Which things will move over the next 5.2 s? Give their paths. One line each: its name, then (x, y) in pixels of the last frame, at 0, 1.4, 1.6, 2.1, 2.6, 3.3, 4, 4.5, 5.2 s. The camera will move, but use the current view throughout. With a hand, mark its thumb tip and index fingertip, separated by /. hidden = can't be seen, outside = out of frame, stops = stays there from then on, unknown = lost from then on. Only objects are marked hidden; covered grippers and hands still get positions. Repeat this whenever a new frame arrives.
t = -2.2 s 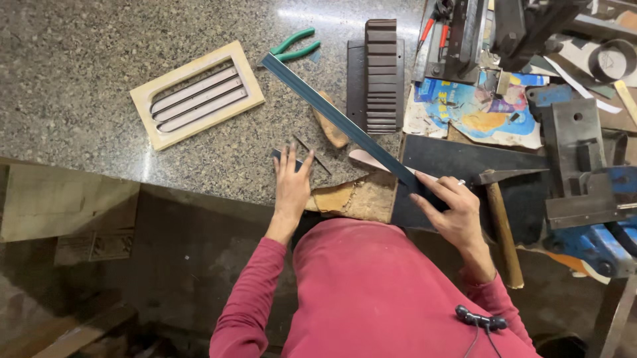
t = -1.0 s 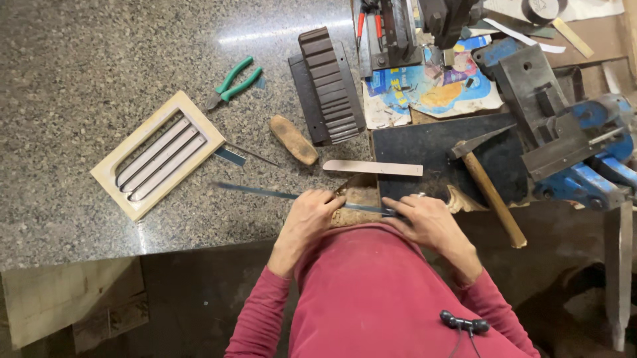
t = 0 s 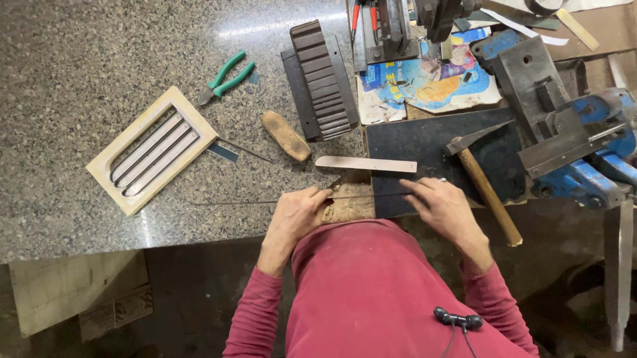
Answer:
long blue steel strip: (304, 201) (317, 173) (321, 173) (325, 174) (317, 175) (308, 184) (308, 184) (309, 178) (582, 89)
pale pink template with rounded tip: (366, 164) (366, 164) (366, 164) (381, 164) (371, 166) (359, 169) (355, 167) (361, 168) (422, 165)
long steel lever of bending machine: (618, 268) (618, 268) (618, 268) (618, 268) (618, 268) (618, 268) (618, 268) (618, 268) (575, 262)
left hand: (324, 202)/(330, 191) (315, 177)/(316, 171) (317, 176)/(318, 169) (324, 177)/(335, 160) (319, 179)/(328, 164) (304, 186)/(310, 169) (297, 186)/(309, 176) (293, 185)/(310, 173) (562, 97)/(572, 88)
right hand: (409, 198)/(404, 182) (418, 179)/(420, 175) (418, 176)/(420, 173) (421, 173)/(431, 150) (418, 174)/(413, 163) (418, 181)/(408, 172) (414, 177)/(406, 171) (421, 178)/(411, 165) (583, 301)/(588, 310)

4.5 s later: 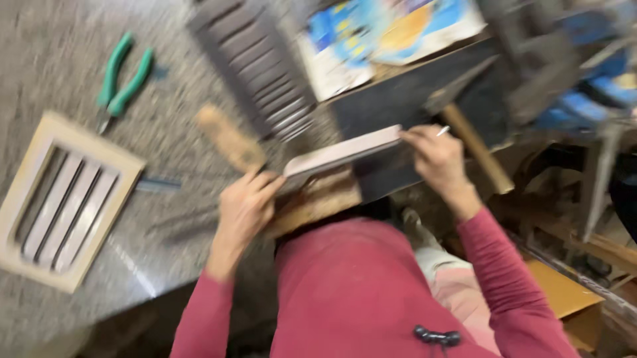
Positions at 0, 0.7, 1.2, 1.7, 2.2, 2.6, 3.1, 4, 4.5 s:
long blue steel strip: (284, 181) outside outside outside outside outside outside outside outside
long steel lever of bending machine: (600, 184) (567, 170) (570, 180) (555, 180) (557, 183) (542, 187) (542, 193) (549, 195) (563, 179)
left hand: (267, 195)/(283, 176) outside outside outside outside outside (543, 4)/outside (531, 1)/outside outside
right hand: (416, 142)/(403, 131) (586, 209)/(589, 212) (620, 221)/(626, 229) (603, 217)/(607, 219) (608, 223)/(609, 222) (592, 220)/(591, 222) (596, 235)/(597, 228) (598, 230)/(598, 225) (615, 214)/(615, 211)

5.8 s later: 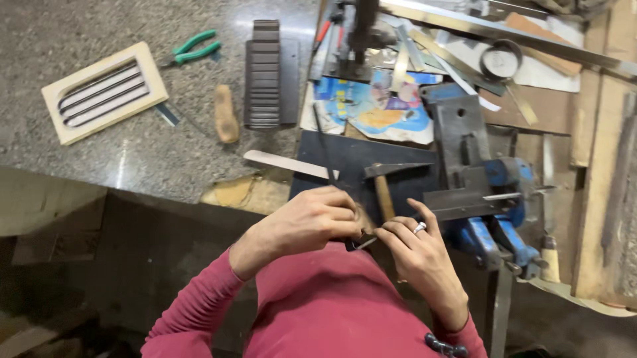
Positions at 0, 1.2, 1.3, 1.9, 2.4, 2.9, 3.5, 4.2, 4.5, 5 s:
long blue steel strip: (333, 189) (238, 126) (229, 124) (227, 116) (234, 114) (240, 118) (237, 114) (243, 116) (254, 120) (247, 130)
pale pink template with rounded tip: (291, 165) (299, 163) (299, 160) (266, 160) (274, 162) (278, 166) (272, 162) (276, 167) (285, 173) (334, 177)
left hand: (340, 233)/(353, 232) (237, 144)/(230, 124) (229, 145)/(222, 124) (220, 146)/(214, 112) (229, 146)/(222, 105) (236, 152)/(221, 107) (232, 151)/(222, 106) (236, 150)/(227, 104) (249, 149)/(248, 118) (243, 145)/(240, 130)
right hand: (393, 240)/(379, 227) (289, 167)/(287, 149) (295, 168)/(296, 153) (266, 169)/(263, 149) (274, 175)/(272, 154) (275, 178)/(275, 157) (271, 175)/(271, 154) (274, 179)/(275, 161) (284, 181)/(287, 162) (334, 178)/(340, 167)

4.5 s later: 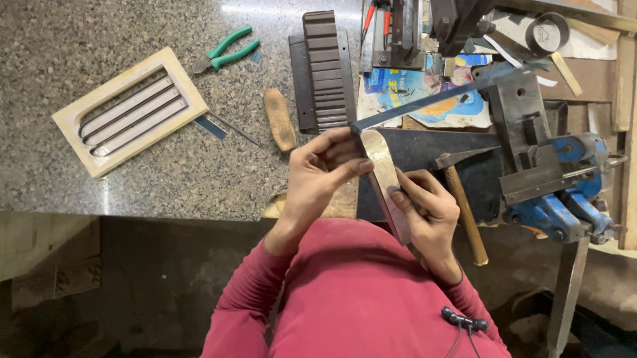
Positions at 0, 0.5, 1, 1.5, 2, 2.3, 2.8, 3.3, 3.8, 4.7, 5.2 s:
long blue steel strip: (360, 126) (375, 142) (536, 229) (575, 111) (534, 110) (530, 114) (522, 118) (511, 111) (575, 91) (315, 122) (333, 117)
pale pink template with rounded tip: (387, 182) (394, 173) (395, 185) (395, 185) (395, 185) (395, 185) (395, 185) (395, 185) (395, 185) (372, 173) (388, 187)
long steel lever of bending machine: (567, 301) (567, 301) (567, 301) (517, 297) (510, 315) (498, 305) (506, 312) (509, 294) (526, 278) (555, 308) (555, 308)
left hand: (365, 162)/(360, 126) (366, 160)/(372, 144) (501, 224)/(530, 219) (555, 117)/(572, 110) (518, 112)/(535, 107) (512, 114)/(531, 110) (503, 116)/(523, 112) (499, 112)/(515, 109) (559, 106)/(579, 86) (309, 146)/(293, 121) (332, 142)/(319, 113)
right hand: (392, 192)/(396, 171) (398, 175)/(401, 163) (510, 231)/(528, 219) (528, 330)/(535, 342) outside (526, 345)/(532, 349) (535, 351)/outside (539, 340)/(542, 342) (528, 308)/(541, 306) (373, 186)/(379, 168) (388, 192)/(389, 171)

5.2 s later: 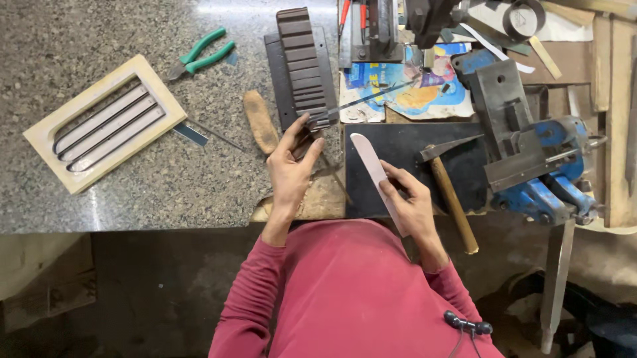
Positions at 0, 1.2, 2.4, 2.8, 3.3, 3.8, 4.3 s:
long blue steel strip: (320, 116) (402, 103) (407, 100) (360, 97) (392, 117) (490, 181) (538, 128)
pale pink template with rounded tip: (380, 179) (407, 168) (407, 167) (400, 168) (391, 179) (402, 172) (402, 172)
left hand: (321, 140)/(307, 113) (400, 147)/(394, 97) (406, 142)/(399, 93) (369, 121)/(355, 92) (398, 140)/(388, 111) (466, 187)/(495, 167) (513, 130)/(536, 121)
right hand: (381, 184)/(381, 163) (415, 177)/(422, 154) (419, 175)/(427, 151) (406, 162)/(409, 146) (406, 172)/(407, 160) (520, 178)/(532, 155) (521, 283)/(548, 283)

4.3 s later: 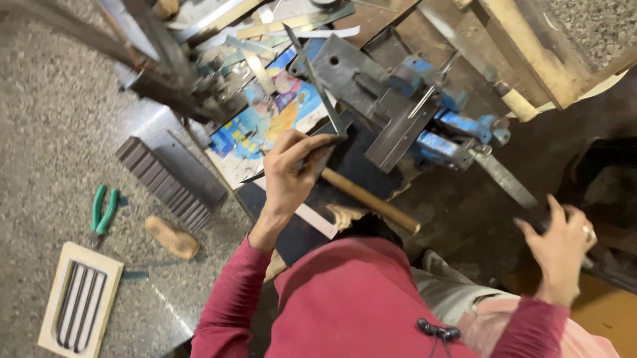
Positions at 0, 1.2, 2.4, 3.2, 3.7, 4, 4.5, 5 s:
long blue steel strip: (341, 135) (352, 87) (349, 91) (352, 91) (344, 86) (342, 91) (348, 89) (353, 90)
long steel lever of bending machine: (518, 192) (515, 220) (520, 224) (513, 226) (510, 215) (511, 217) (514, 210) (527, 222)
left hand: (325, 150)/(328, 136) (329, 100)/(346, 82) (340, 106)/(347, 93) (344, 104)/(351, 90) (340, 104)/(346, 91) (333, 108)/(346, 88) stops
right hand: (517, 221)/(547, 205) (550, 256)/(565, 259) (566, 264)/(581, 271) (556, 270)/(567, 267) (555, 259)/(568, 257) (563, 259)/(576, 260) (556, 253)/(572, 244) (570, 272)/(582, 269)

